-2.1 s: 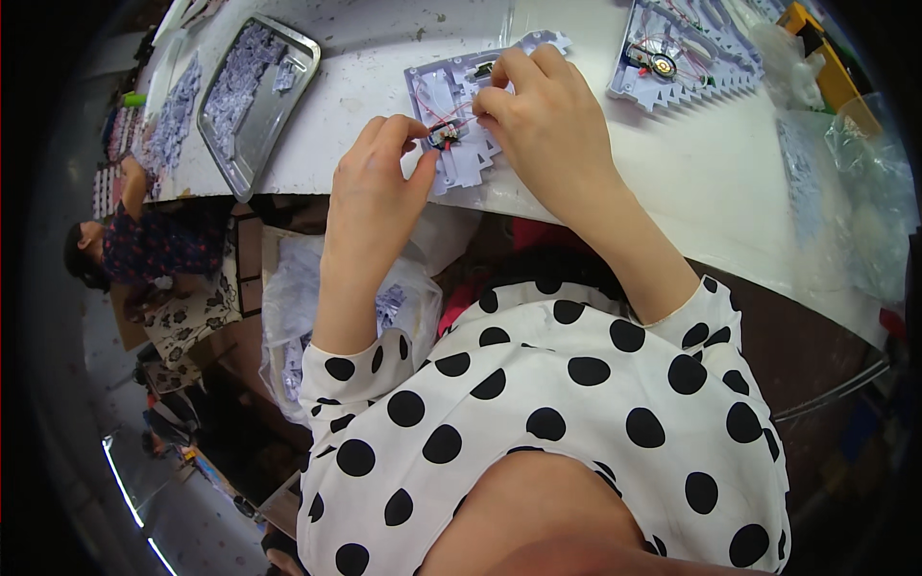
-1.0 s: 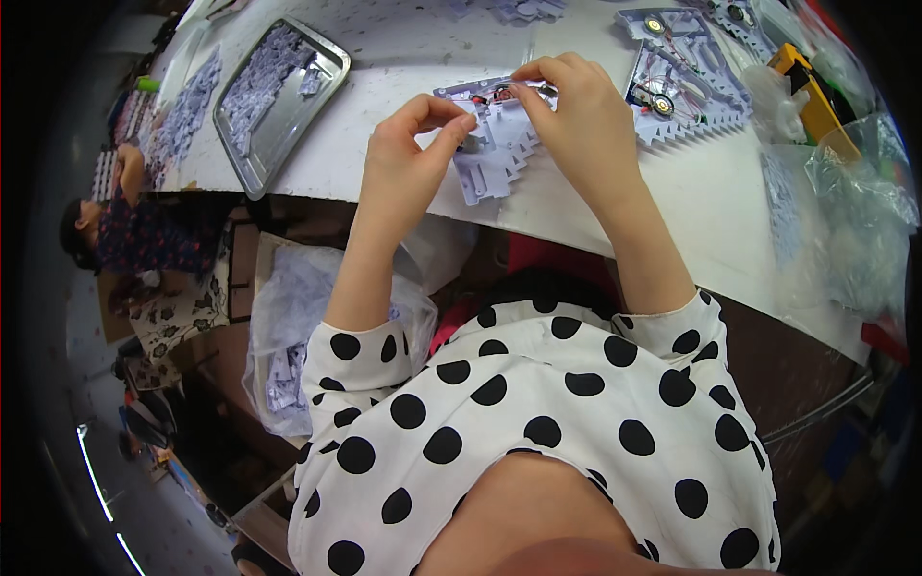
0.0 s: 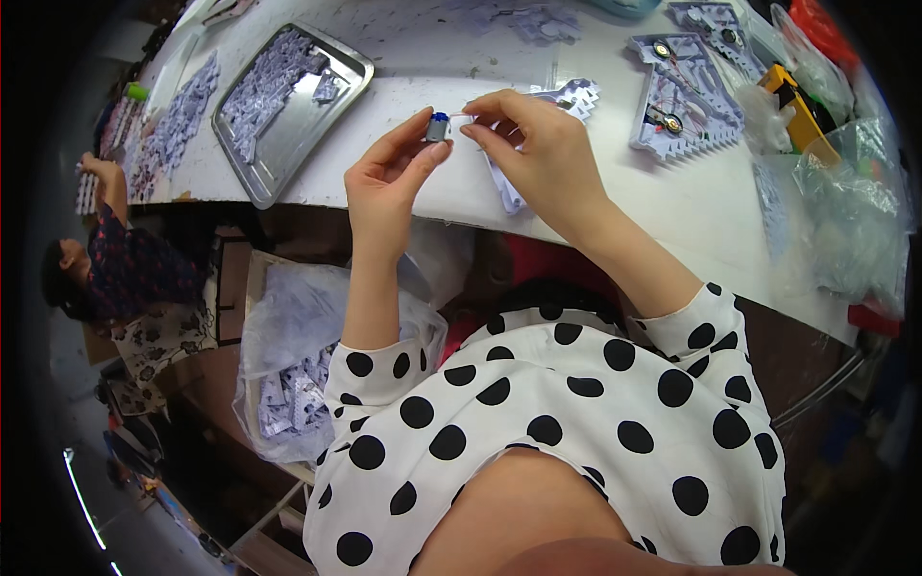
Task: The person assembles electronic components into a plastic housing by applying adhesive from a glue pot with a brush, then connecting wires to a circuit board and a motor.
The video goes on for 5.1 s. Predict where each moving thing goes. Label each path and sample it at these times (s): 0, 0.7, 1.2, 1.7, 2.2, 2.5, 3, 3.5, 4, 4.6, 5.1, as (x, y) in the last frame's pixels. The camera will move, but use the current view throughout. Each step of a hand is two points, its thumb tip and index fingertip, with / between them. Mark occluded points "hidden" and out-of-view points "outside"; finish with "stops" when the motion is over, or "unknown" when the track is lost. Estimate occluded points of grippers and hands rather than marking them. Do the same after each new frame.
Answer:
small gray motor with blue cap: (436, 127) (448, 158) (472, 167) (429, 226) (509, 141) (497, 150) (482, 173) (458, 156) (484, 175) (461, 183) (471, 177)
small lavender motor casing base: hidden hidden hidden hidden hidden (250, 150) (273, 157) (405, 171) (458, 180) stops
blue-handled glue brush: hidden hidden hidden hidden hidden hidden hidden hidden hidden outside (571, 19)
left hand: (439, 148)/(427, 114) (430, 171)/(436, 150) (472, 48)/(458, 28) (432, 78)/(430, 69) (240, 158)/(231, 157) (259, 156)/(243, 150) (263, 167)/(269, 135) (408, 188)/(410, 149) (409, 112)/(400, 81) outside (355, 6)/(382, 2)
right hand: (469, 136)/(468, 103) (467, 164)/(446, 137) (488, 185)/(477, 159) (458, 235)/(439, 224) (520, 150)/(511, 137) (510, 157)/(503, 142) (497, 181)/(487, 163) (468, 170)/(469, 148) (492, 186)/(491, 167) (475, 207)/(467, 187) (486, 188)/(484, 176)

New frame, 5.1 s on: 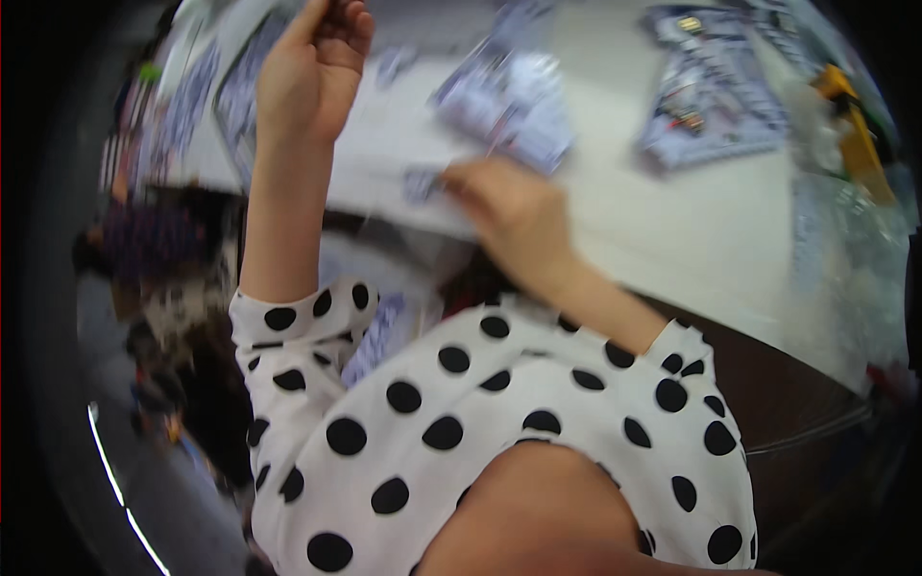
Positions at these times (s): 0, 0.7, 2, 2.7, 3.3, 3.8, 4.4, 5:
small lavender motor casing base: (419, 184) (420, 180) (428, 177) (411, 189) (432, 186) (438, 189) (424, 189) (422, 186)
small lavender motor casing cover: (393, 62) (393, 62) (393, 62) (393, 62) (393, 62) (393, 62) (378, 103) (366, 138)
blue-handled glue brush: outside (352, 224) (278, 146) hidden hidden hidden hidden hidden
left hand: (295, 10)/outside (342, 197)/(352, 185) (226, 156)/(251, 128) outside (439, 206)/(426, 166) (377, 113)/(371, 81) (384, 140)/(395, 118) (367, 167)/(366, 139)
right hand: (457, 193)/(453, 180) (459, 179)/(447, 168) (459, 182)/(451, 170) (440, 192)/(430, 180) (457, 180)/(455, 159) (467, 185)/(465, 168) (449, 186)/(449, 165) (479, 176)/(462, 158)

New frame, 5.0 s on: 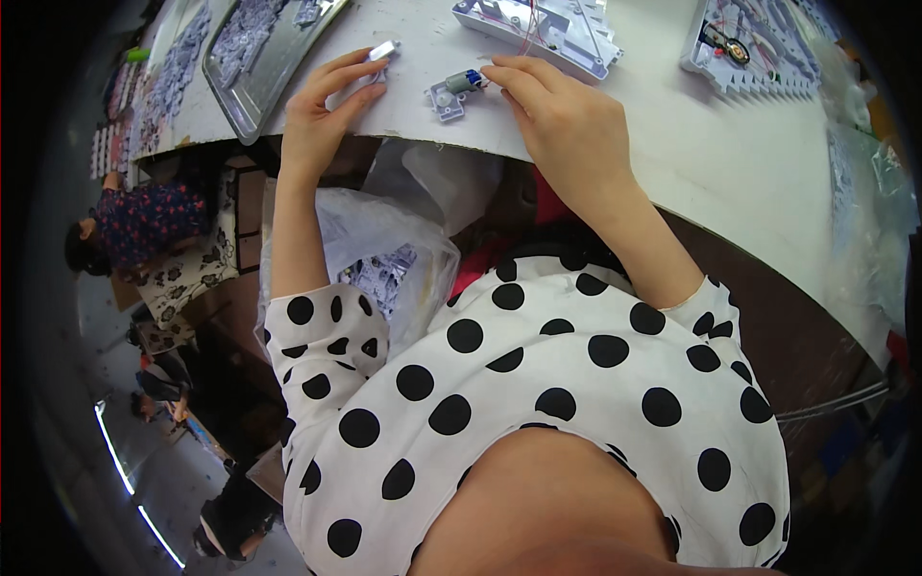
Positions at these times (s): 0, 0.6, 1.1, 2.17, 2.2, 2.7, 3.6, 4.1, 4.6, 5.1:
lavender triangular plastic housing: (547, 26) (547, 26) (547, 26) (547, 26) (547, 26) (547, 26) (537, 7) (544, 16) (539, 9) (547, 13)
small lavender motor casing base: (444, 101) (438, 103) (439, 107) (449, 109) (448, 110) (451, 107) (455, 12) outside hidden hidden
small lavender motor casing cover: (377, 60) (417, 87) (419, 88) (446, 85) (445, 84) (444, 89) outside outside outside hidden
left hand: (377, 91)/(377, 62) (421, 133)/(409, 97) (422, 136)/(414, 100) (434, 133)/(440, 100) (436, 133)/(443, 100) (443, 133)/(448, 108) (458, 41)/(433, 17) (488, 11)/outside (479, 5)/outside (590, 81)/outside
right hand: (510, 92)/(492, 70) (501, 111)/(494, 93) (492, 119)/(494, 108) (506, 113)/(489, 86) (507, 113)/(490, 84) (493, 110)/(470, 88) (546, 82)/(526, 48) (605, 127)/(596, 92) (622, 133)/(623, 103) (750, 89)/(777, 58)

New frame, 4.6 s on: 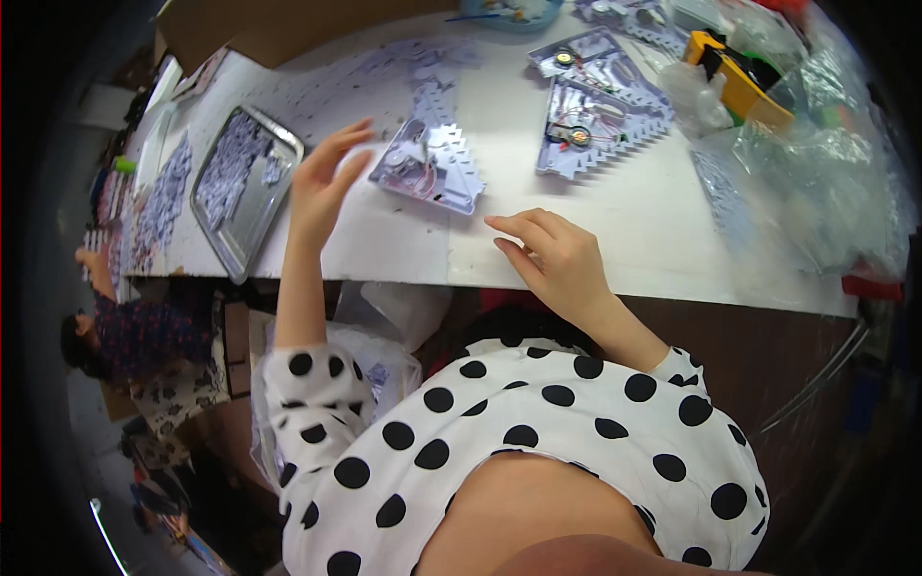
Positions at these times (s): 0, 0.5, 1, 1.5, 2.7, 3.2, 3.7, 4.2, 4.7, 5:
lavender triangular plastic housing: (429, 163) (438, 162) (428, 163) (462, 213) (625, 8) (614, 34) (633, 44) hidden hidden hidden
lavender triangular plastic housing: (594, 130) (594, 130) (594, 130) (594, 130) (594, 130) (594, 130) (587, 134) (539, 182) (448, 208) (489, 198)
small round black speaker: (579, 135) (579, 135) (579, 135) (579, 135) (579, 135) (579, 135) (579, 135) (522, 186) (432, 207) hidden
small gray motor with blue cap: (559, 132) (559, 132) (559, 132) (559, 132) (559, 132) (559, 132) (559, 132) (502, 176) hidden hidden
left hand: (387, 172)/(392, 149) (481, 205)/(406, 133) (435, 211)/(365, 154) (436, 275)/(380, 223) (462, 197)/(446, 156) (452, 225)/(433, 183) (559, 187)/(535, 128) (506, 222)/(477, 156) (444, 255)/(396, 195) (478, 204)/(467, 185)
right hand: (503, 244)/(495, 223) (597, 163)/(611, 124) (455, 200)/(463, 139) (493, 252)/(499, 193) (629, 22)/(661, 20) (625, 44)/(662, 38) (635, 121)/(646, 82) (578, 214)/(572, 178) (453, 208)/(453, 194) (503, 168)/(505, 161)

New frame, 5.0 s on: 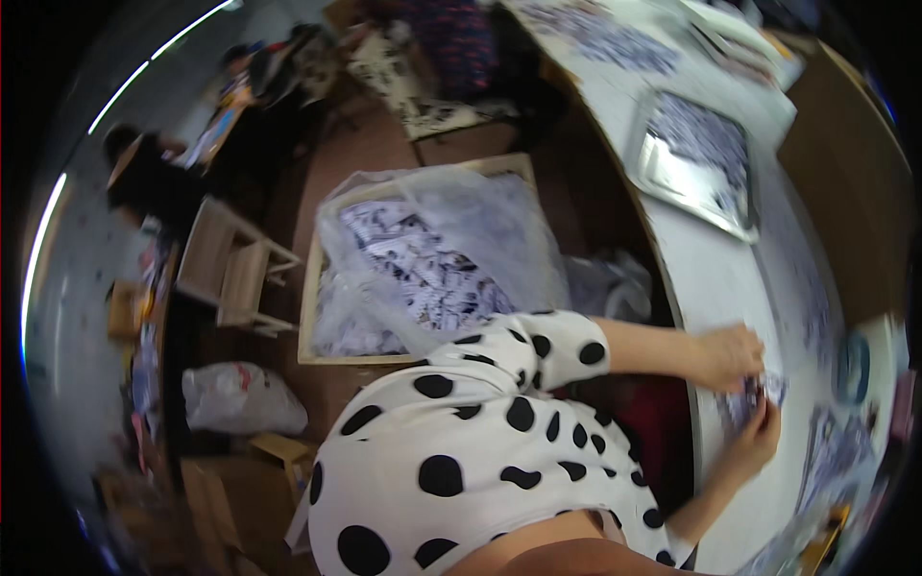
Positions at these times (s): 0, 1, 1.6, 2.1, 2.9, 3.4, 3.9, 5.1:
left hand: (733, 390)/(745, 376) (756, 387)/(757, 386) (739, 349)/(749, 361) (735, 346)/(746, 350) (734, 349)/(740, 373) (736, 364)/(734, 362) (733, 350)/(740, 358) (751, 347)/(764, 334)
right hand: (765, 402)/(764, 399) (773, 418)/(777, 420) (764, 401)/(766, 401) (763, 404)/(766, 403) (762, 404)/(761, 407) (762, 401)/(762, 406) (760, 399)/(759, 403) (753, 366)/(754, 365)

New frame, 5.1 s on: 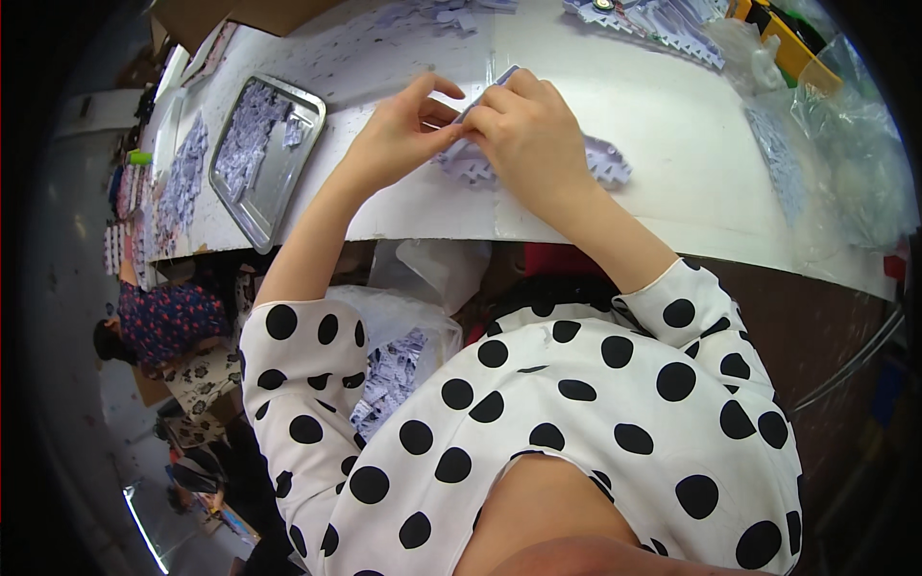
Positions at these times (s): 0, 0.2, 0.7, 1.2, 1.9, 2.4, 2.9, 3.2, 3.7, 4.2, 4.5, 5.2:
lavender triangular plastic housing: (511, 141) (523, 142) (536, 134) (544, 132) stops
small gray motor with blue cap: hidden hidden (500, 132) (473, 138) (426, 159) (420, 167) (421, 164) (426, 165) (452, 154) (455, 164) stops
left hand: (462, 127)/(456, 98) (472, 141)/(471, 112) (480, 130)/(474, 113) (463, 148)/(465, 132) (431, 182)/(415, 141) (418, 197)/(419, 148) (416, 186)/(419, 146) (419, 184)/(420, 152) (391, 64)/(387, 50) (277, 131)/(268, 131) (265, 141)/(258, 137) (291, 102)/(272, 104)
right hand: (483, 130)/(483, 128) (500, 146)/(500, 132) (520, 137)/(527, 127) (492, 161)/(503, 153) (436, 167)/(434, 142) (436, 173)/(425, 150) (452, 174)/(437, 134) (454, 172)/(433, 135) (465, 171)/(455, 144) (471, 182)/(459, 153) stops

